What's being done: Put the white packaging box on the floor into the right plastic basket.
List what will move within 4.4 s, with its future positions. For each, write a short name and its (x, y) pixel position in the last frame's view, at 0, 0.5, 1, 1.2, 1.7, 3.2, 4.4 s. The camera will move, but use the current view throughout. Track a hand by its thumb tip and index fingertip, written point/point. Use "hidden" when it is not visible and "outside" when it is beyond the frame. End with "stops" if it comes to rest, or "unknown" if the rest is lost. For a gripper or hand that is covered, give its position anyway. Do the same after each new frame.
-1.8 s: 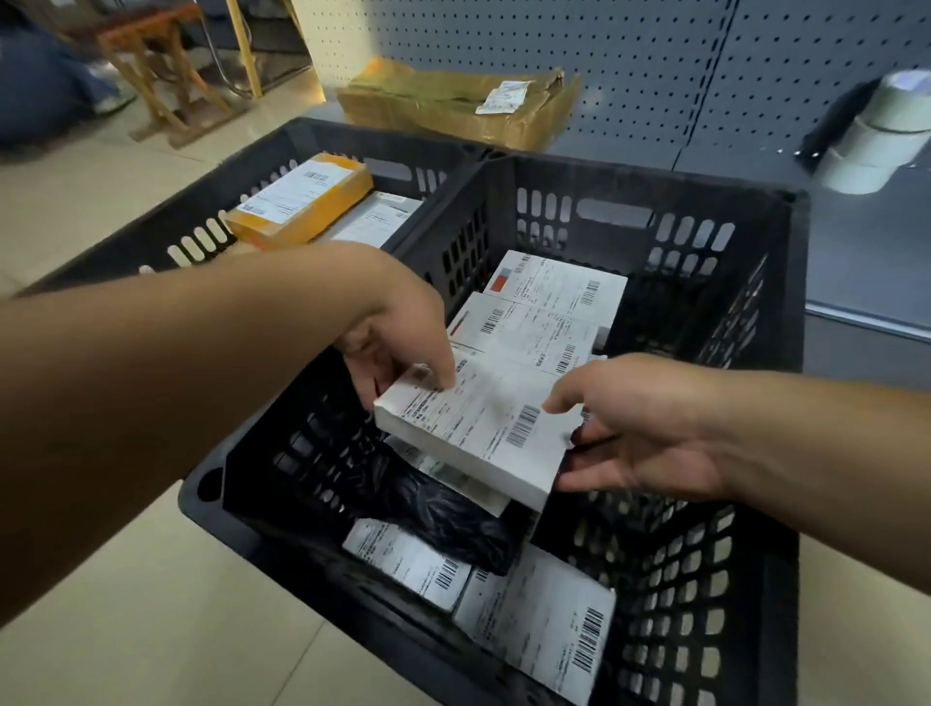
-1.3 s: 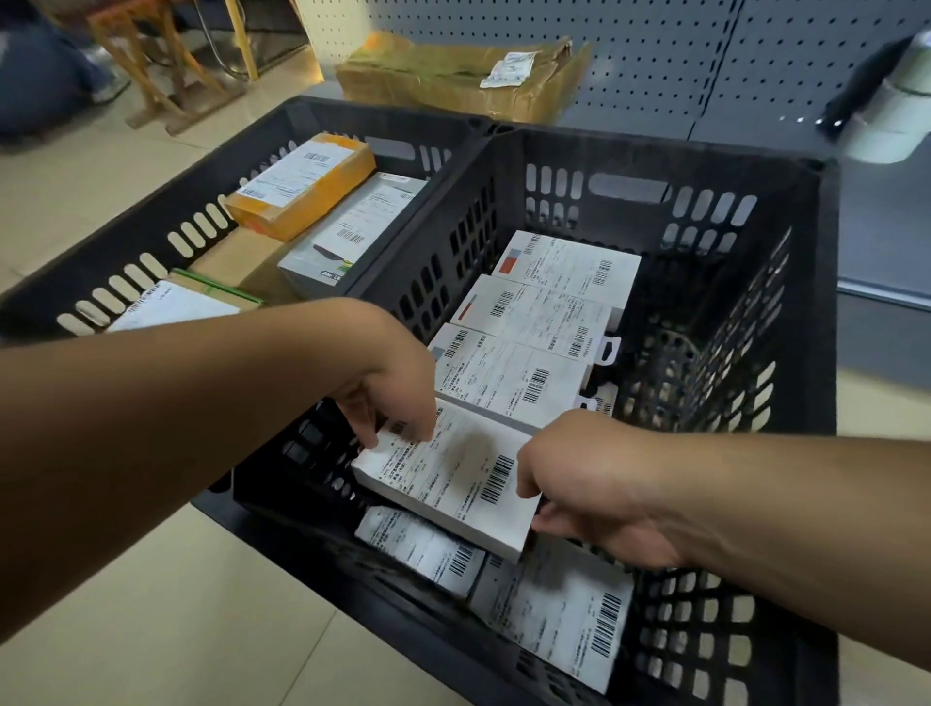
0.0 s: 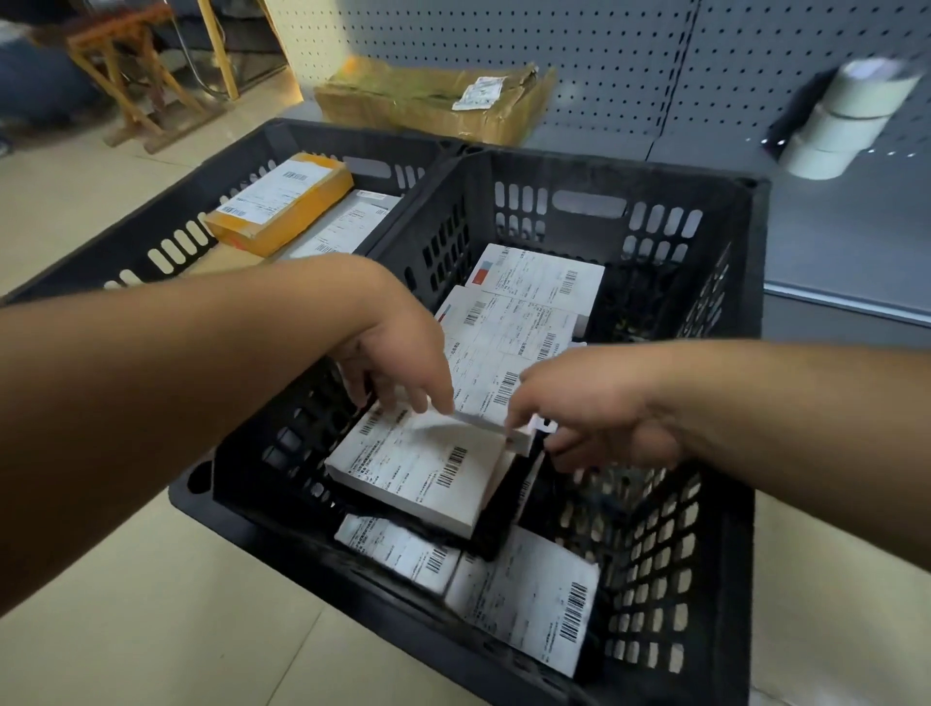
left hand: (451, 409)/(447, 401) (623, 286)/(605, 286) outside outside outside outside outside
right hand: (505, 417)/(504, 400) (828, 239)/(810, 251) outside outside outside outside outside

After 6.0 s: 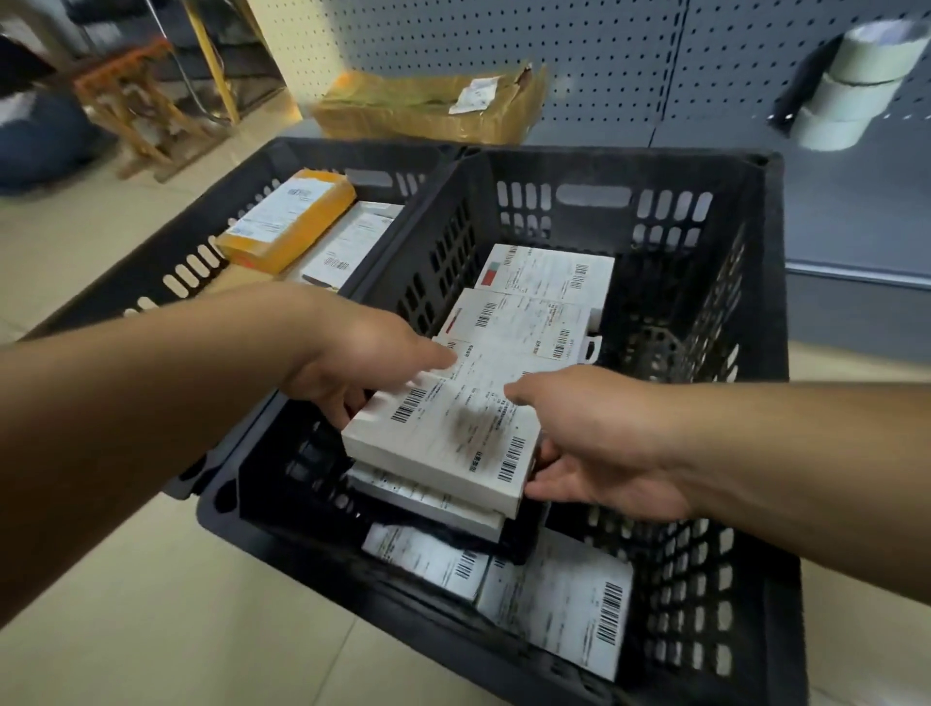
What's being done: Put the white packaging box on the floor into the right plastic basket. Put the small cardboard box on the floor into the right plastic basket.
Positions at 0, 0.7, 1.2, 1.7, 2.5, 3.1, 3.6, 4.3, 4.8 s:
white labeled packaging box: (444, 434) (429, 462) (432, 456) (441, 460) stops
left hand: (456, 356)/(426, 379) (388, 418)/(376, 426) (423, 418)/(399, 420) (583, 271)/(568, 299) outside outside outside outside outside
right hand: (505, 392)/(490, 382) (508, 495)/(499, 477) (489, 471)/(480, 455) (747, 232)/(709, 275) outside outside outside outside outside

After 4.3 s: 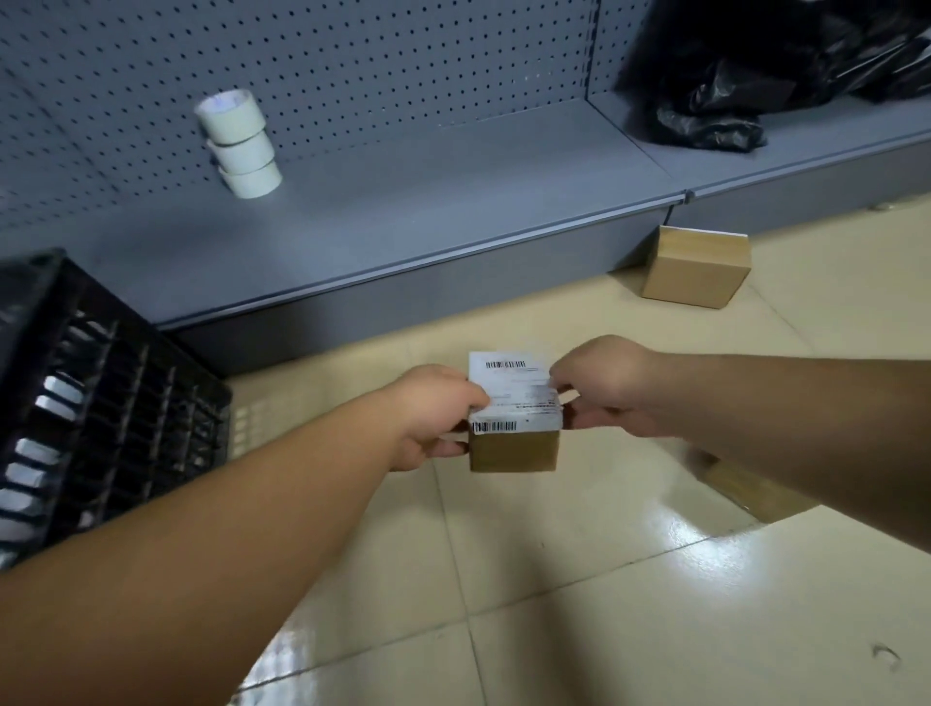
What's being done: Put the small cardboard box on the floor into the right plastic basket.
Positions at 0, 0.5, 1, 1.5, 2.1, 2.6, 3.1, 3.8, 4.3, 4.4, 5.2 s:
small cardboard box with full white label: (514, 410) (314, 292) outside outside outside outside outside stops
left hand: (482, 406)/(490, 399) (261, 302)/(263, 268) outside outside outside outside outside outside (346, 317)/(347, 270) (407, 332)/(405, 288) (748, 394)/(714, 377)
right hand: (559, 389)/(549, 390) (359, 278)/(336, 272) outside outside outside outside outside (5, 146)/(51, 210) (477, 146)/(466, 203) (551, 157)/(533, 211) (812, 346)/(852, 405)

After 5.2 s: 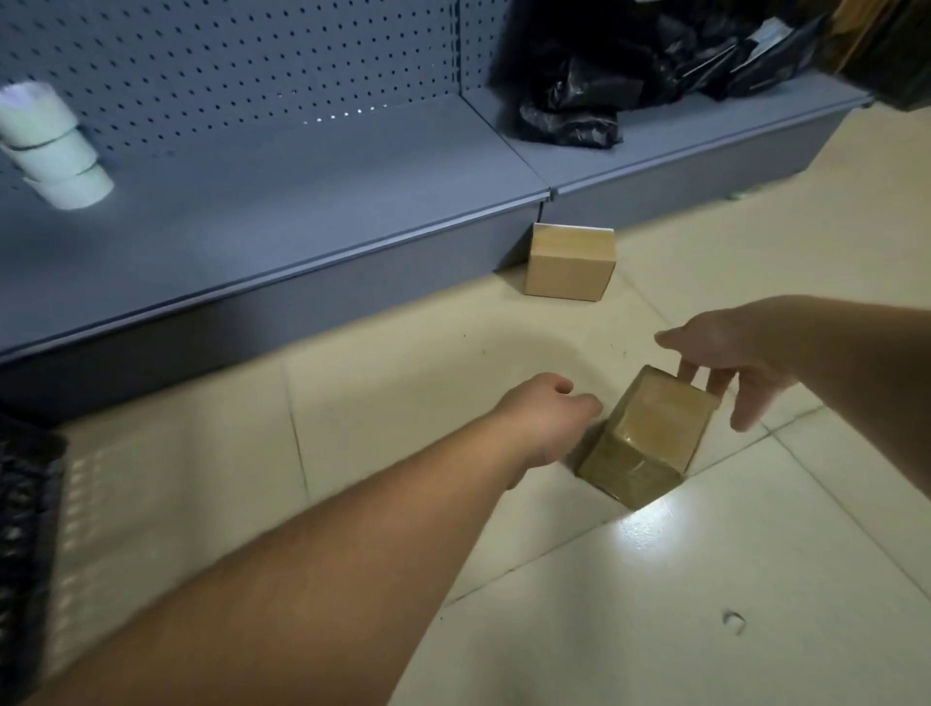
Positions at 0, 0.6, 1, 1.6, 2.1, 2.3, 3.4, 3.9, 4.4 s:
taped brown cardboard box with smaller label: (649, 437) (585, 416) (500, 362) (370, 286) (99, 238) outside outside outside outside
left hand: (594, 396)/(573, 378) (579, 405)/(541, 369) (481, 348)/(464, 336) (334, 278)/(296, 287) outside outside outside outside outside
right hand: (657, 340)/(693, 393) (602, 356)/(603, 380) (525, 325)/(514, 333) (362, 285)/(376, 267) (103, 206)/(78, 210) outside outside outside outside

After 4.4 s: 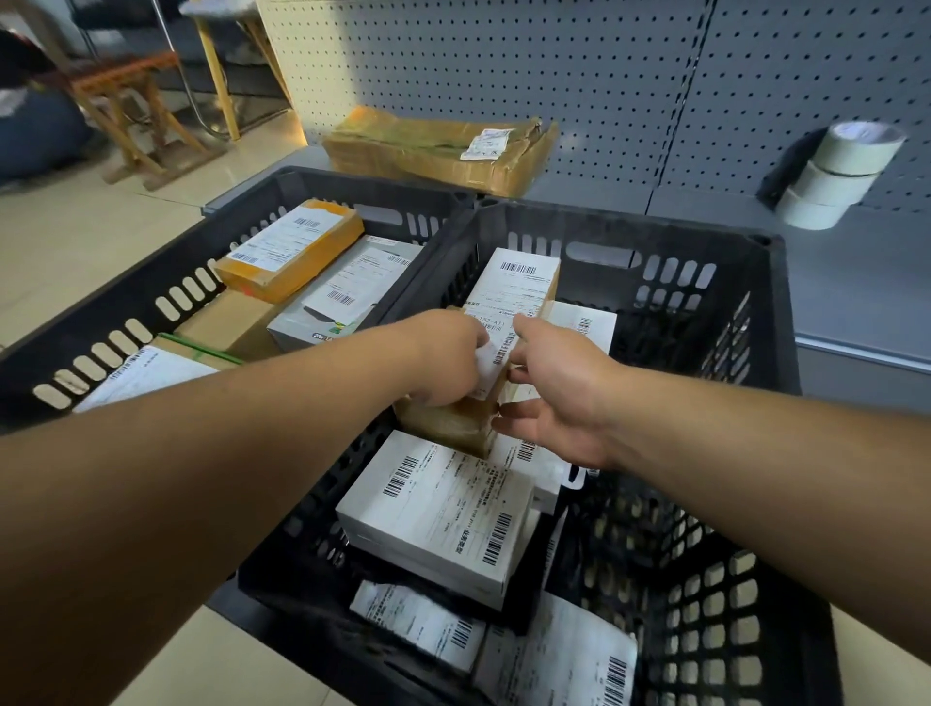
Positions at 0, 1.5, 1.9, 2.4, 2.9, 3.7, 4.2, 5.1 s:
left hand: (468, 370)/(486, 332) outside outside outside outside outside outside outside
right hand: (516, 324)/(493, 347) outside outside outside outside outside outside outside

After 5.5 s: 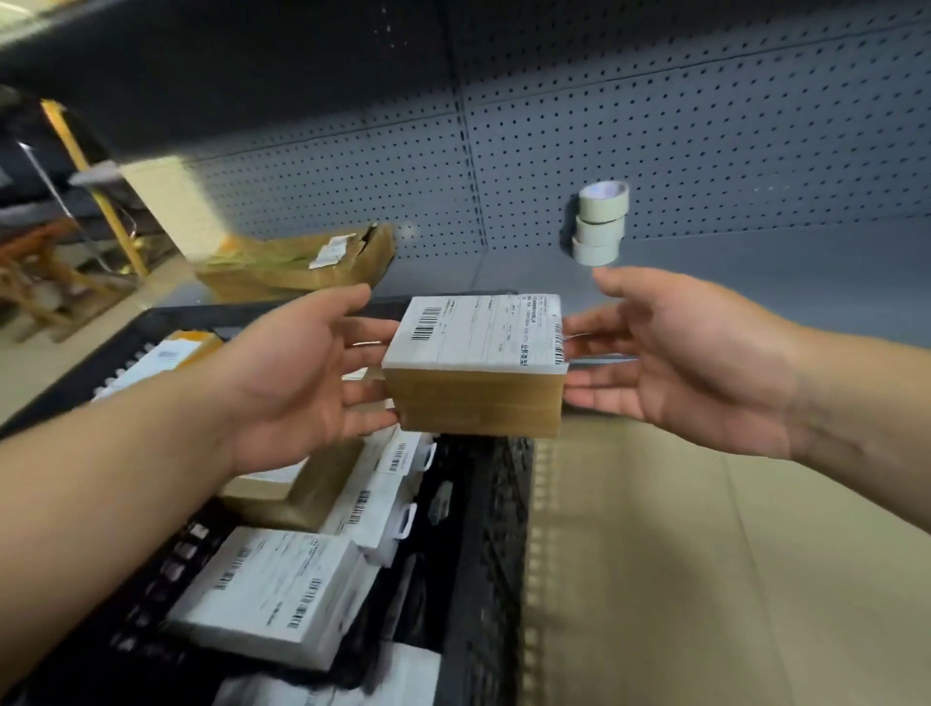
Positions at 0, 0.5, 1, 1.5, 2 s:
wide cardboard box with white label top: (477, 364) (311, 485) (246, 548) (229, 551) (225, 556)
left hand: (370, 296)/(420, 337) (255, 463)/(255, 467) (203, 508)/(201, 513) (193, 508)/(184, 498) (223, 506)/(219, 493)
right hand: (587, 279)/(553, 339) (347, 427)/(334, 451) (263, 497)/(271, 512) (250, 503)/(256, 519) (266, 485)/(264, 518)

